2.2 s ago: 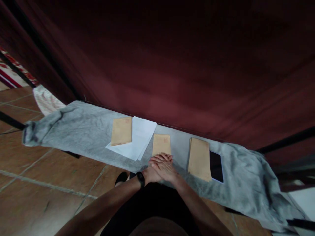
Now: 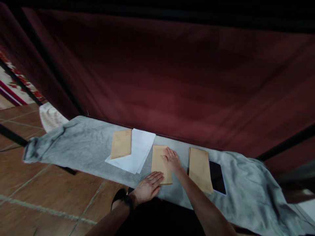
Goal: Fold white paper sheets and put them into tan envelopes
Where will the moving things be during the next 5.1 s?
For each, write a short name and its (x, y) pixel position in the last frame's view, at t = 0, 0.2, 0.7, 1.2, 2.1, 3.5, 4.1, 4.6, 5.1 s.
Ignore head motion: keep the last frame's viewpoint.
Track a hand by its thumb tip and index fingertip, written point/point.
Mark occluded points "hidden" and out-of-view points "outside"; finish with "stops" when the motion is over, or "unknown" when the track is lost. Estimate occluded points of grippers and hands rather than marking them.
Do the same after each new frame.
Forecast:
left hand: (158, 189)/(164, 180) (158, 188)/(164, 180) (161, 173)/(164, 169) (167, 158)/(169, 151) (165, 179)/(169, 172) (158, 189)/(161, 177) (171, 159)/(171, 151) (164, 179)/(166, 170) (157, 179)/(156, 168)
right hand: (165, 158)/(164, 150) (165, 164)/(164, 155) (167, 183)/(165, 171) (170, 185)/(165, 179) (171, 182)/(166, 178) (169, 194)/(168, 180) (168, 193)/(167, 180) (166, 194)/(166, 181) (166, 190)/(166, 180)

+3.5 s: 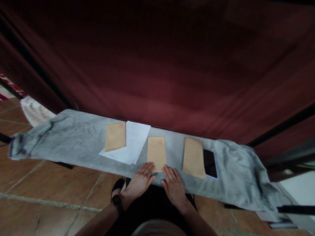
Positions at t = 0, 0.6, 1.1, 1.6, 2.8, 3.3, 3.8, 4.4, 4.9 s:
left hand: (154, 178)/(156, 167) (166, 149)/(166, 142) (159, 168)/(162, 159) (152, 168)/(151, 158) (155, 167)/(154, 157) (164, 160)/(165, 152) (169, 148)/(170, 141) (169, 164)/(172, 157) (166, 187)/(171, 173)
right hand: (164, 181)/(163, 169) (163, 180)/(162, 169) (161, 181)/(161, 169) (162, 178)/(161, 169) (161, 170)/(157, 177) (163, 181)/(163, 169) (162, 181)/(163, 168) (168, 178)/(168, 166) (170, 176)/(170, 165)

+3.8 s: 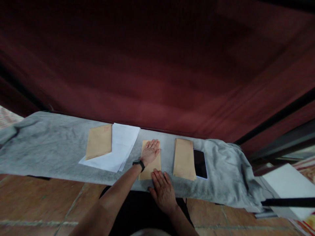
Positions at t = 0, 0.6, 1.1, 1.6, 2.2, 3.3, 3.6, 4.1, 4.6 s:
left hand: (159, 151)/(160, 143) (158, 169)/(162, 160) (156, 195)/(160, 178) (154, 199)/(158, 184) (153, 199)/(160, 182) (142, 193)/(145, 180) (148, 190)/(149, 176) (148, 191)/(152, 177) (148, 191)/(153, 179)
right hand: (151, 189)/(152, 174) (158, 184)/(158, 171) (159, 182)/(160, 170) (151, 174)/(149, 166) (154, 159)/(155, 151) (158, 193)/(157, 179) (158, 193)/(157, 179) (151, 178)/(149, 168) (153, 153)/(155, 146)

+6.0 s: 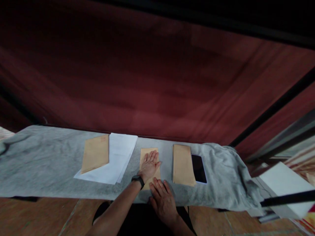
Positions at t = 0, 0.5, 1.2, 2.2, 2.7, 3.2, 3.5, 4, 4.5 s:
tan envelope: (150, 168) (150, 168) (150, 168) (152, 164) (170, 164) (184, 163) stops
left hand: (159, 163)/(159, 155) (155, 171)/(153, 160) (143, 191)/(142, 180) (148, 185)/(146, 182) (165, 185)/(162, 181) (160, 190)/(158, 188) (157, 190)/(156, 188) (124, 179)/(122, 171) (114, 179)/(114, 174)
right hand: (150, 199)/(150, 185) (150, 199)/(150, 186) (157, 198)/(157, 184) (165, 190)/(165, 180) (177, 183)/(172, 188) (190, 177)/(185, 181) (191, 178)/(185, 183) (191, 188)/(188, 187) (165, 191)/(164, 190)

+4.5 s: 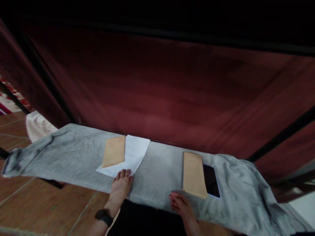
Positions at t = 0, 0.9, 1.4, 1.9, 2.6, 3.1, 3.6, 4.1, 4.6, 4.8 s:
white paper sheet: (131, 156) (131, 157) (156, 173) (160, 171) stops
left hand: (128, 176)/(128, 172) (132, 174)/(135, 168) (167, 205)/(168, 191) (149, 189)/(149, 178) (151, 186)/(150, 173) (157, 198)/(163, 186) (161, 182)/(163, 170) (162, 156)/(161, 150) stops
right hand: (176, 196)/(174, 196) (162, 189)/(161, 190) (168, 183)/(169, 181) (170, 179)/(172, 173) (165, 185)/(170, 174) (166, 185)/(170, 175) (163, 185)/(165, 175) (163, 185)/(165, 175) (166, 153)/(166, 149) (170, 152)/(171, 147)

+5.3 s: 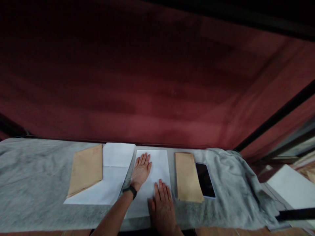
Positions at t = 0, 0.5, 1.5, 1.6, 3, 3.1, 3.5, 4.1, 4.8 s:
left hand: (150, 164)/(149, 156) (148, 204)/(147, 187) (149, 221)/(151, 203) (147, 221)/(146, 203) (142, 218)/(147, 204) (142, 218)/(147, 204) (143, 219)/(148, 204) (139, 219)/(144, 204) (128, 225)/(138, 217)
right hand: (151, 199)/(155, 185) (153, 202)/(157, 187) (153, 227)/(152, 208) (155, 229)/(154, 209) (140, 165)/(139, 158) (147, 160)/(147, 153) (154, 172)/(155, 163) (159, 224)/(155, 205) (168, 225)/(159, 207)

